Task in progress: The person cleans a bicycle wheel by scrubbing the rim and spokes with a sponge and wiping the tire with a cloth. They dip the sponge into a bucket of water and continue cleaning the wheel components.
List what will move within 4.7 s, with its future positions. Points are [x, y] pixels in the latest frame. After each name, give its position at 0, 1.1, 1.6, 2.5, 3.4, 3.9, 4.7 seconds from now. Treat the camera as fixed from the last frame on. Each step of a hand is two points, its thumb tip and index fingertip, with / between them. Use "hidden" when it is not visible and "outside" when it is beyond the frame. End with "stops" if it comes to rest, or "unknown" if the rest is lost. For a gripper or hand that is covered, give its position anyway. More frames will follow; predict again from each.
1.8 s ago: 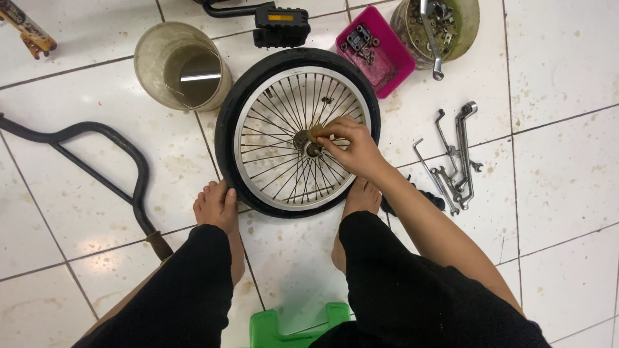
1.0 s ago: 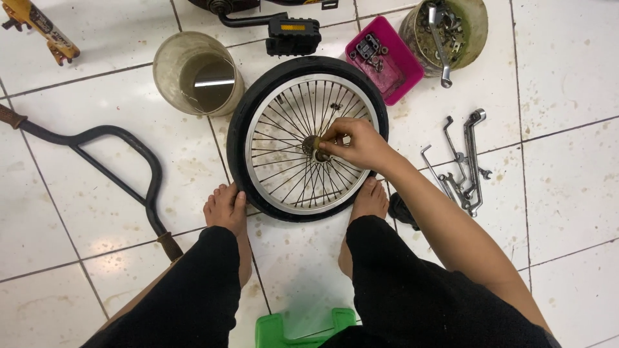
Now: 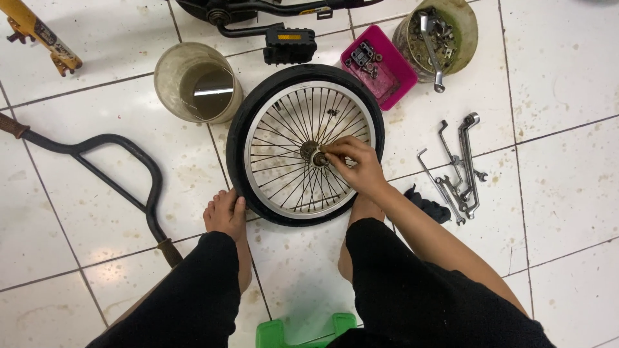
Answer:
small yellow-brown sponge: [324, 150] [326, 154] [329, 147] [331, 155] [322, 154] [346, 153] [314, 157]
right hand: [325, 154]/[322, 148] [331, 159]/[323, 157] [334, 153]/[329, 148] [332, 163]/[330, 159] [336, 160]/[323, 155] [352, 161]/[344, 155] [315, 158]/[311, 159]

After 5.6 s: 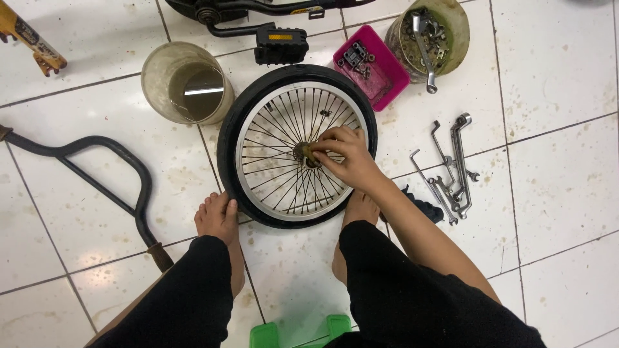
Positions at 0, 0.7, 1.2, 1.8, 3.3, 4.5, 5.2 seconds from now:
small yellow-brown sponge: [309, 152] [339, 152] [271, 94] [328, 83] [283, 222] [244, 113] [306, 74]
right hand: [317, 150]/[314, 149] [342, 157]/[341, 151] [280, 100]/[272, 99] [333, 90]/[333, 87] [280, 221]/[290, 227] [246, 124]/[241, 119] [302, 85]/[302, 80]

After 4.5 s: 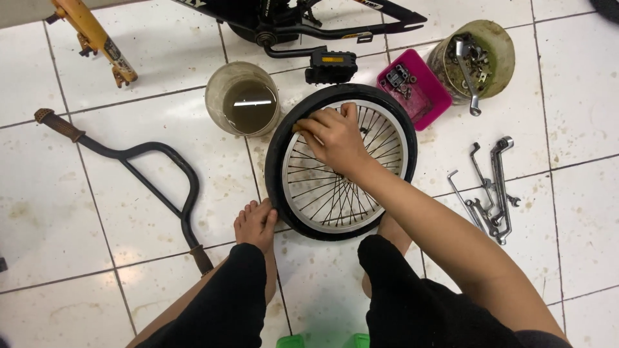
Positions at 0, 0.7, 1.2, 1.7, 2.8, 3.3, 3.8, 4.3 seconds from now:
small yellow-brown sponge: [299, 127] [360, 93] [282, 171] [316, 186] [411, 141] [398, 198] [348, 227] [320, 227]
left hand: [273, 210]/[276, 205] [273, 203]/[273, 199] [271, 206]/[272, 199] [270, 203]/[271, 197] [287, 232]/[275, 199] [301, 238]/[285, 205] stops
right hand: [299, 136]/[295, 132] [356, 103]/[356, 98] [286, 182]/[284, 179] [318, 195]/[314, 191] [411, 146]/[406, 142] [398, 205]/[395, 199] [350, 237]/[350, 233] [320, 230]/[324, 231]

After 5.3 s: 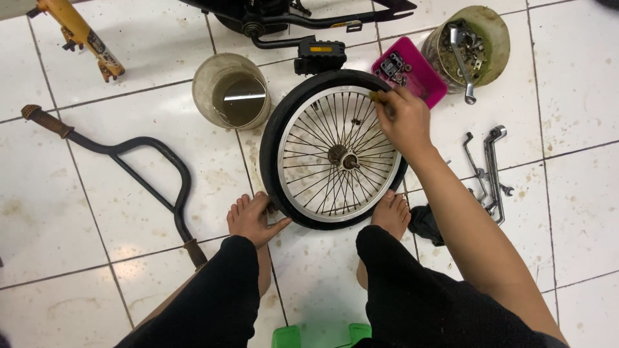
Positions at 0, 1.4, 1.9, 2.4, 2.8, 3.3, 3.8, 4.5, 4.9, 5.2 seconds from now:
small yellow-brown sponge: [376, 97] [351, 150] [360, 158] [360, 156] [369, 167] [370, 164] [368, 161] [314, 112] [281, 99] [309, 105]
left hand: [290, 221]/[276, 210] [289, 222]/[279, 200] [291, 221]/[280, 202] [292, 220]/[282, 204] [292, 221]/[282, 202] [293, 222]/[283, 204] [292, 222]/[282, 202] [289, 221]/[274, 211] [270, 231]/[255, 212] [272, 223]/[258, 209]
right hand: [373, 105]/[375, 102] [357, 153]/[351, 145] [367, 163]/[358, 161] [371, 159]/[363, 153] [371, 171]/[366, 169] [371, 171]/[371, 166] [371, 170]/[366, 167] [325, 117]/[312, 114] [295, 112]/[296, 106] [304, 110]/[307, 108]

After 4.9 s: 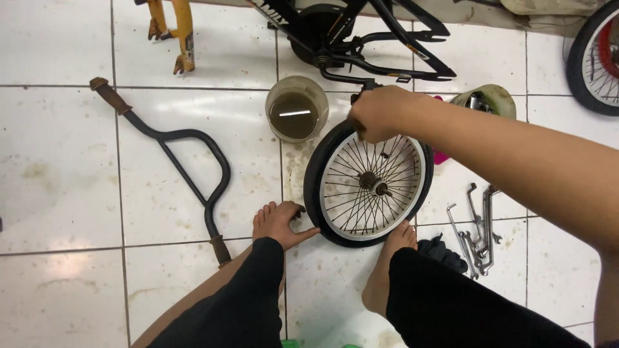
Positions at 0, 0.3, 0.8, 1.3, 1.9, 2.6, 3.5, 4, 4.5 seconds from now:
small yellow-brown sponge: [356, 123] [376, 132] [303, 121] hidden hidden hidden hidden hidden hidden
dark cloth: [441, 254] [441, 254] [441, 254] [430, 256] [425, 211] [417, 218] [420, 165] [404, 154] [381, 152]
left hand: [317, 234]/[302, 215] [313, 228]/[299, 214] [316, 225]/[304, 214] [310, 226]/[298, 211] [442, 222]/[441, 191] [412, 196]/[412, 186] [315, 201]/[296, 193] [316, 216]/[302, 203] [317, 217]/[304, 203]
right hand: [364, 135]/[363, 131] [372, 136]/[369, 134] [373, 123]/[368, 119] [439, 260]/[454, 263] [464, 211]/[458, 212] [440, 209]/[434, 210] [429, 143]/[430, 131] [397, 144]/[411, 120] [361, 159]/[348, 141]

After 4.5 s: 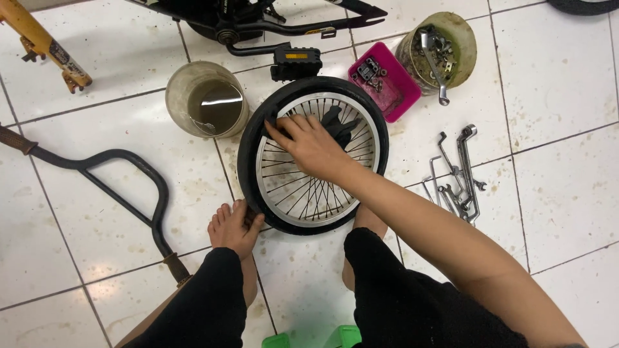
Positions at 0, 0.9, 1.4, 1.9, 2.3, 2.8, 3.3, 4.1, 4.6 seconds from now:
dark cloth: [319, 126] [306, 112] [327, 102] [345, 104] [304, 105] [357, 102] [312, 99] [326, 105] [332, 107]
black handlebar with brown grips: [126, 182] [126, 182] [126, 182] [126, 182] [148, 253] [103, 229] stops
left hand: [262, 215]/[251, 201] [262, 213]/[249, 202] [263, 212]/[252, 203] [212, 216]/[193, 205] [165, 251]/[124, 248] [100, 226]/[73, 218] [237, 226]/[218, 194] [249, 218]/[233, 189] [198, 138]/[193, 134]
right hand: [291, 142]/[266, 126] [312, 117]/[294, 107] [338, 115]/[319, 101] [356, 120]/[342, 100] [327, 118]/[305, 96] [370, 119]/[357, 100] [334, 113]/[310, 97] [343, 124]/[324, 97] [336, 127]/[328, 105]

